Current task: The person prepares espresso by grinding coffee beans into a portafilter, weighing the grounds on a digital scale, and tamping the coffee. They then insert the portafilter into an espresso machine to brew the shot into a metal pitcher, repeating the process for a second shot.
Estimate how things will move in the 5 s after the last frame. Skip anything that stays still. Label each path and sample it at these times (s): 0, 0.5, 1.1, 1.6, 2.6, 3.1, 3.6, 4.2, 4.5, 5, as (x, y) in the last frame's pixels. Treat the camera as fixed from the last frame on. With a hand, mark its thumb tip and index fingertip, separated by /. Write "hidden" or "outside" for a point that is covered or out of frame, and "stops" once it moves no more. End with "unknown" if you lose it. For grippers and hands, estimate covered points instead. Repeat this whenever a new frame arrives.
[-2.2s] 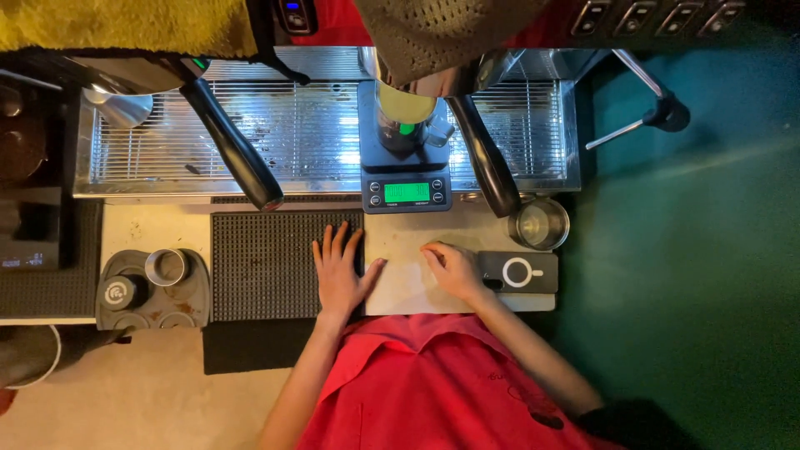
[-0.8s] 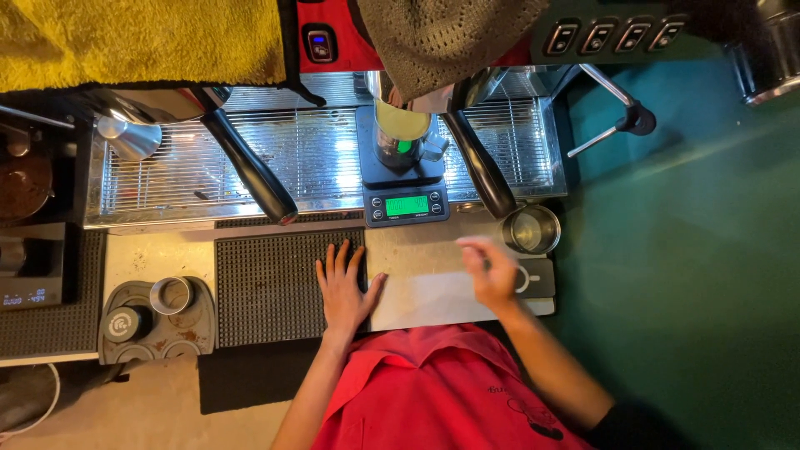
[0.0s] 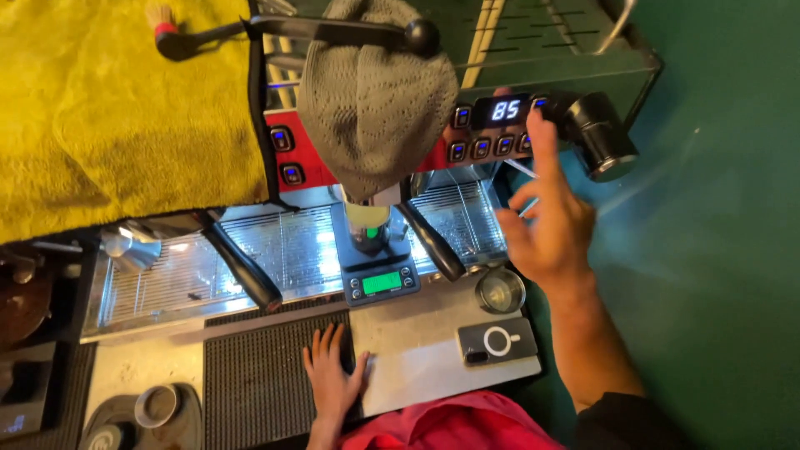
small steel pitcher: (369, 228) (369, 228) (375, 226) (378, 235) outside outside outside outside outside outside
black digital scale with green display: (375, 256) (375, 256) (373, 259) (320, 258) (305, 261) stops
left hand: (365, 354)/(341, 326) (363, 305)/(329, 277) (366, 302)/(331, 273) (313, 313)/(287, 293) outside outside outside outside outside outside
right hand: (499, 206)/(550, 129) (429, 251)/(430, 247) (403, 223)/(412, 245) (411, 236)/(423, 257) (119, 439)/(154, 446) outside outside outside outside outside

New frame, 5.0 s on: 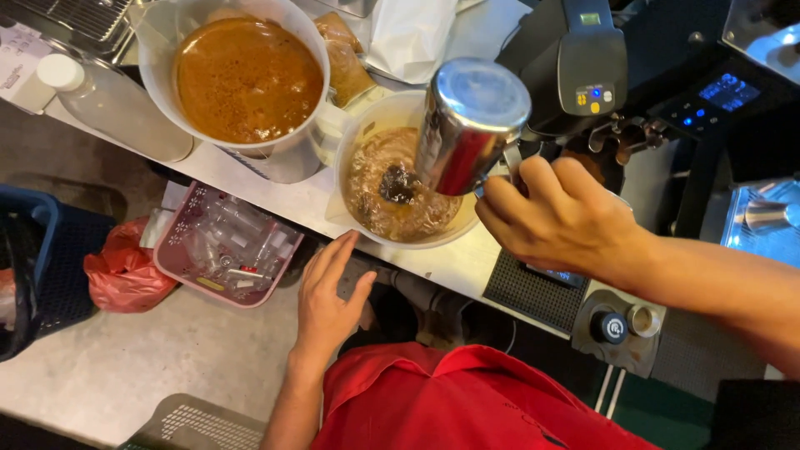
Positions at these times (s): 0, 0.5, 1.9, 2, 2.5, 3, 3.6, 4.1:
small steel pitcher: (470, 125) (487, 163) outside outside outside outside stops
left hand: (373, 271)/(355, 232) (407, 291)/(407, 263) outside outside outside outside (762, 306)/(753, 274) (689, 322)/(686, 297)
right hand: (512, 192)/(519, 207) (533, 174)/(535, 211) outside outside outside outside outside outside

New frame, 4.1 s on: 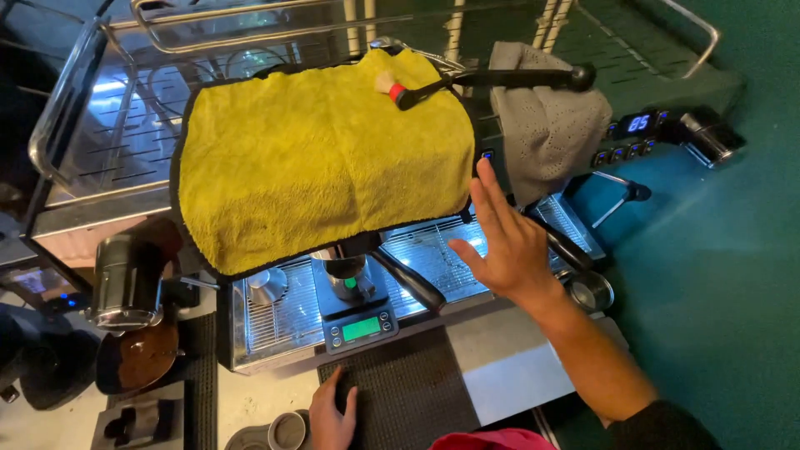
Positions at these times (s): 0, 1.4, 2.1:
portafilter with black handle: (559, 241) (559, 241) (496, 250)
left hand: (353, 389)/(338, 367) (377, 397)/(374, 373) (476, 353)/(461, 334)
right hand: (449, 239)/(473, 181) (514, 318)/(501, 320) (489, 239)/(478, 235)

